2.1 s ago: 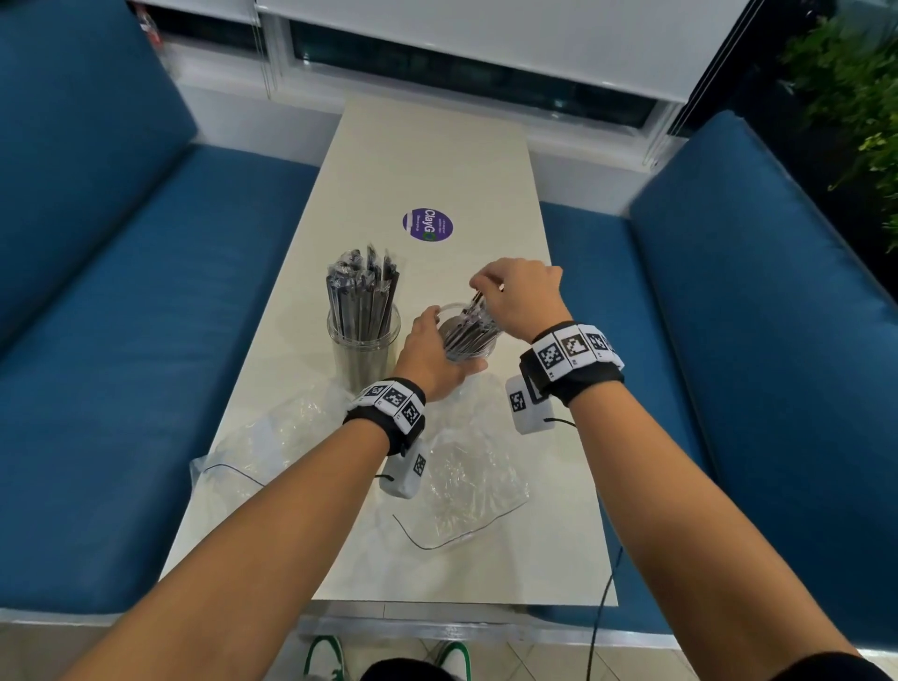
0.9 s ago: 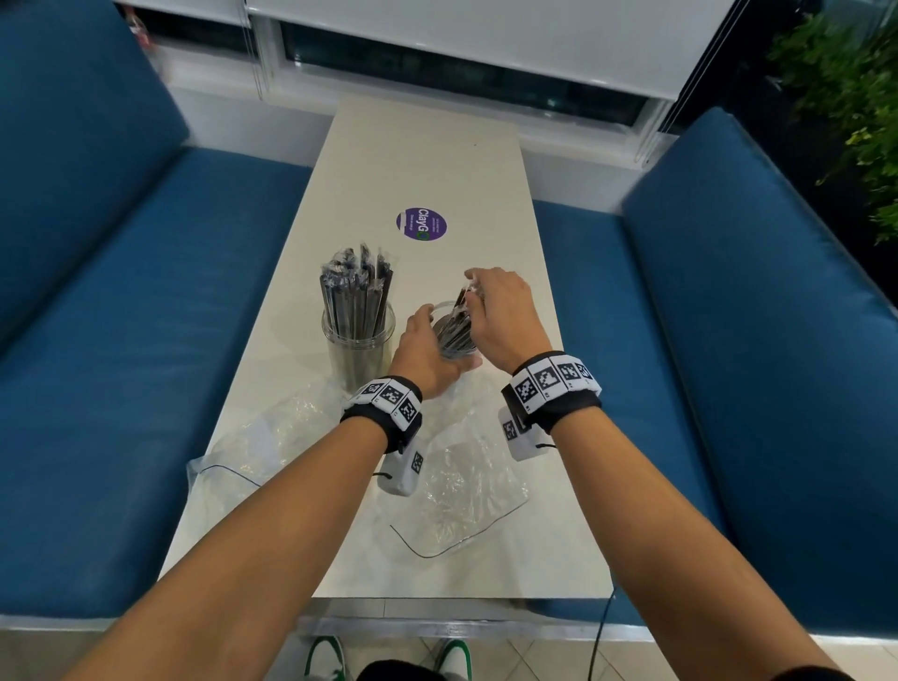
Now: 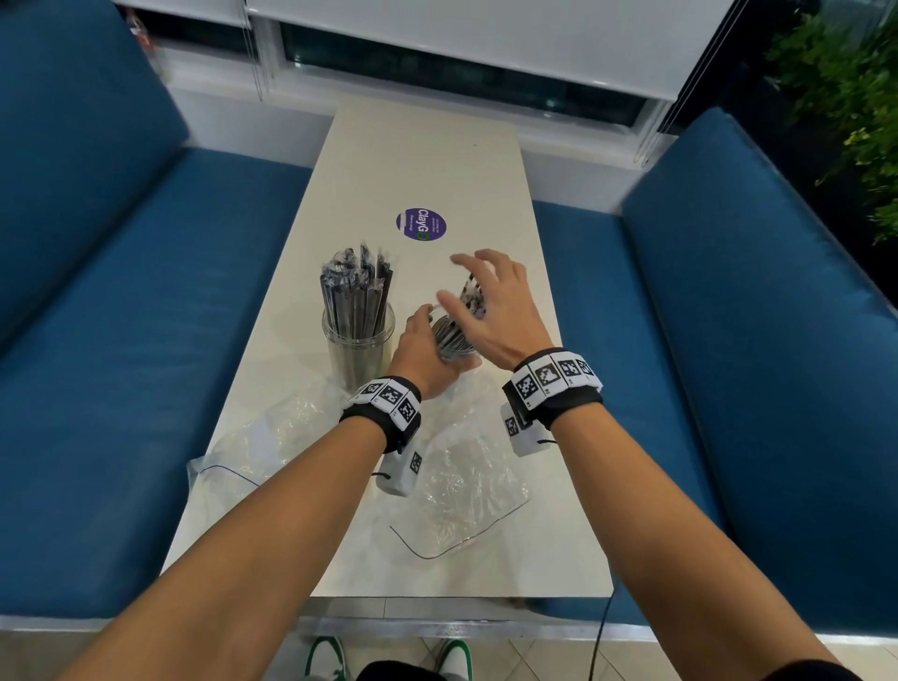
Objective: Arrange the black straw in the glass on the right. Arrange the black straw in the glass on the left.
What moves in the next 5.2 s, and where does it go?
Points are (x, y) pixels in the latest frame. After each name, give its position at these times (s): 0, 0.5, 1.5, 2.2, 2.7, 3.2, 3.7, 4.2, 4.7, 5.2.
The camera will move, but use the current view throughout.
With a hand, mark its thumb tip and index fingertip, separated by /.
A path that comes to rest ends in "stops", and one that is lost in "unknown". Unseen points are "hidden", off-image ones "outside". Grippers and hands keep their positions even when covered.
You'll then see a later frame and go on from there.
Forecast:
bunch of wrapped black straws: (462, 316) (460, 318) (451, 333) (411, 300) stops
bunch of wrapped black straws: (358, 303) (358, 303) (358, 303) (341, 295) (339, 296) (340, 293) (346, 300) (348, 307) (355, 303) (346, 299)
left hand: (477, 358)/(428, 308) (475, 358)/(423, 306) (430, 348)/(412, 316) (379, 349)/(341, 303) (378, 346)/(339, 302) (378, 347)/(335, 300) (378, 347)/(335, 300) (372, 347)/(332, 297) (378, 348)/(338, 302) (380, 345)/(331, 298)
right hand: (447, 292)/(458, 262) (456, 299)/(461, 267) (485, 280)/(469, 270) (352, 301)/(350, 281) (324, 291)/(340, 258) (320, 274)/(347, 240) (331, 289)/(350, 259) (341, 260)/(336, 265) (375, 238)/(367, 240) (339, 283)/(336, 269)

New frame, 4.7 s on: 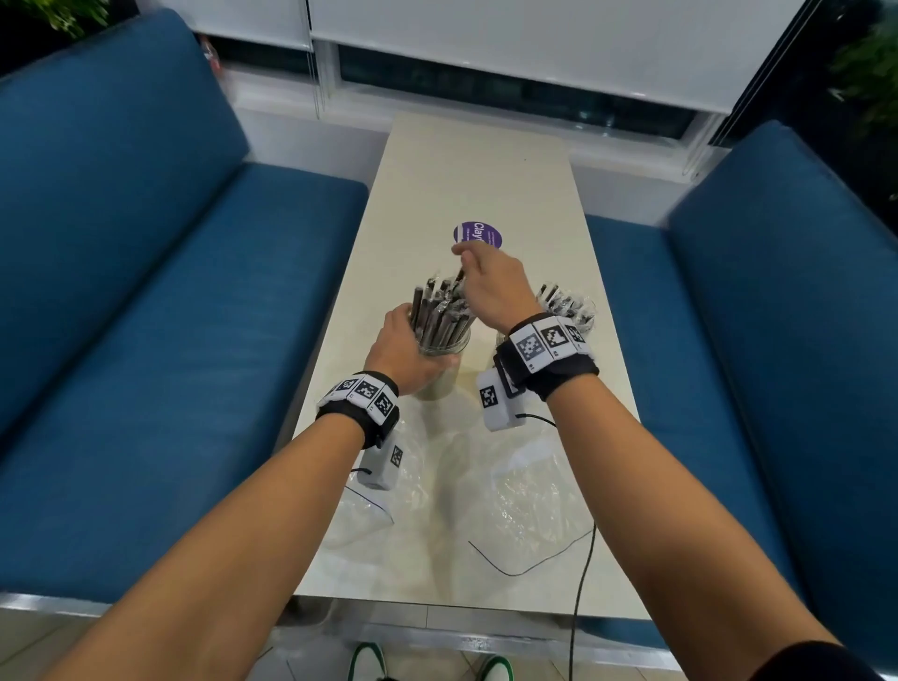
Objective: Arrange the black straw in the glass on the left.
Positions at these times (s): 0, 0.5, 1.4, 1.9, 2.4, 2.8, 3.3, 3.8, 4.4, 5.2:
right hand: (466, 253)/(454, 255) (429, 296)/(426, 282) (452, 310)/(459, 298) (422, 280)/(422, 259) (435, 309)/(421, 261) (424, 300)/(438, 278) (434, 283)/(426, 286) (463, 254)/(453, 258) (428, 321)/(427, 305) (459, 296)/(455, 296)

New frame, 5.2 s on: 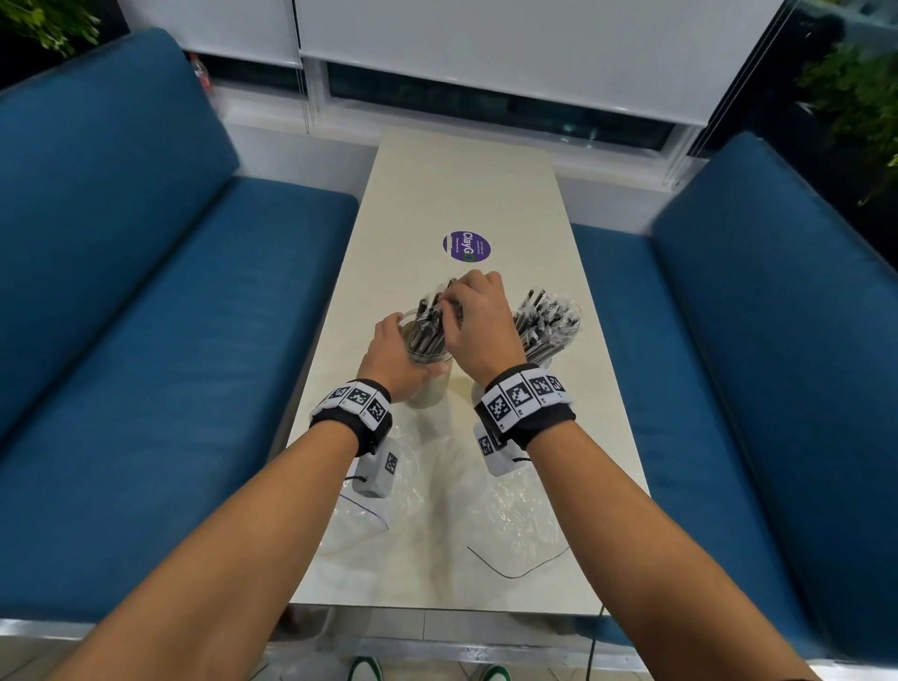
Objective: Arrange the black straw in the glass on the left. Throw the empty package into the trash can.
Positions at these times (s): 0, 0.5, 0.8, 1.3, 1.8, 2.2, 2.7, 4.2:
empty clear plastic bag: (515, 517) (515, 517) (515, 517) (515, 517) (536, 494) (516, 491) (529, 475) (410, 434)
empty clear plastic bag: (373, 513) (373, 513) (373, 513) (373, 513) (373, 513) (373, 513) (373, 513) (386, 462)
left hand: (447, 366)/(398, 318) (453, 368)/(384, 314) (431, 381)/(416, 376) (501, 501)/(494, 489) (518, 444)/(506, 431) (498, 432)/(500, 446) (513, 419)/(528, 431) (381, 412)/(389, 403)
right hand: (449, 302)/(445, 302) (471, 285)/(457, 282) (490, 368)/(480, 375) (514, 526)/(507, 478) (530, 464)/(533, 472) (520, 447)/(516, 436) (526, 429)/(533, 423) (401, 442)/(412, 405)

